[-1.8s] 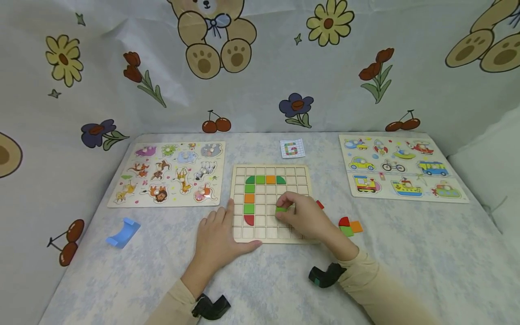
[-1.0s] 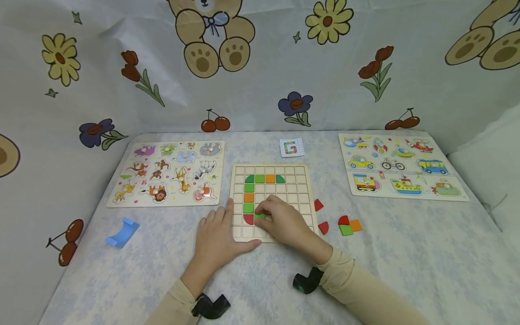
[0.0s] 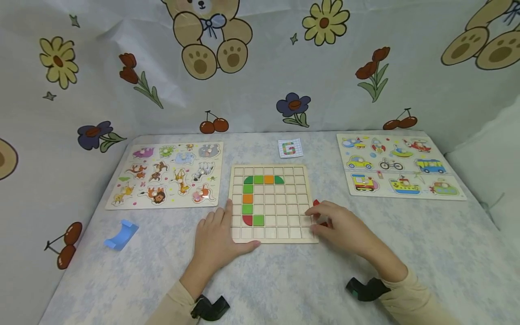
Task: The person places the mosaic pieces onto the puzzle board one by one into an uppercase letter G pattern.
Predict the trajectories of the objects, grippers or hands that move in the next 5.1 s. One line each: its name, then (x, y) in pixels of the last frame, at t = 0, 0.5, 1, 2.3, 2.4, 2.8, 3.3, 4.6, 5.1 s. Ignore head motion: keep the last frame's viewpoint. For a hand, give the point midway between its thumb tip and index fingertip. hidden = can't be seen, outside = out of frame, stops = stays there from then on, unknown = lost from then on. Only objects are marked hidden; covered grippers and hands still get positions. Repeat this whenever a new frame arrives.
orange square tile: (354, 225) (354, 225) (357, 220) (271, 219) stops
red quarter-circle tile: (323, 227) (323, 227) (323, 227) (323, 227) (323, 227) (323, 227) (323, 227) (301, 219) (282, 219)
right hand: (312, 223) (355, 228) (360, 224) (272, 221) (272, 222) (283, 228) (328, 227) (303, 223) (285, 222)

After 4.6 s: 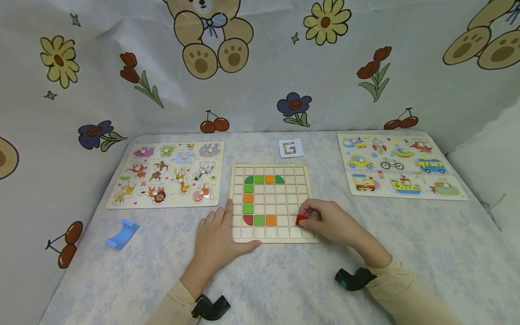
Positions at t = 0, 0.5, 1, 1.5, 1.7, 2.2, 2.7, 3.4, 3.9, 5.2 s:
red quarter-circle tile: (301, 219) (283, 219) stops
green square tile: (345, 229) (345, 229) (345, 229) (345, 229) (345, 229) (345, 230) (347, 230) (293, 208) (283, 208) (282, 209)
right hand: (304, 223) (285, 222) (284, 225) (309, 224) (330, 227) (347, 235) (347, 234) (295, 210) (283, 210) (340, 216)

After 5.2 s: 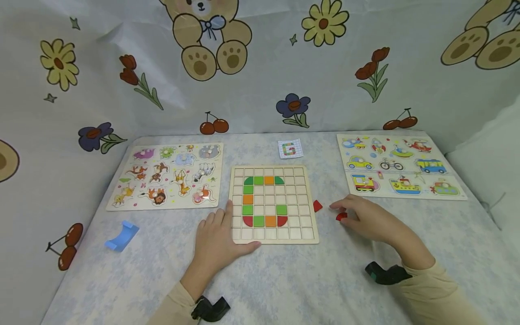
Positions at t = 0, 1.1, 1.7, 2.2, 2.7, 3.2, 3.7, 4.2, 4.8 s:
red quarter-circle tile: (341, 217) (348, 221) (339, 211) (295, 199) (281, 196) stops
right hand: (340, 217) (350, 227) (340, 215) (297, 203) (281, 199) (281, 201) (309, 191) (321, 206) (325, 208)

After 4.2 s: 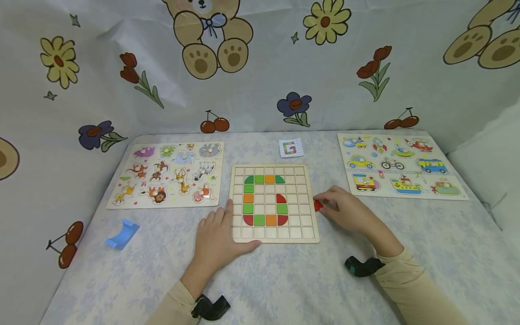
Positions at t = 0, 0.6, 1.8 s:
red quarter-circle tile: (318, 205) (321, 205) (270, 198)
right hand: (321, 205) (325, 207) (274, 199)

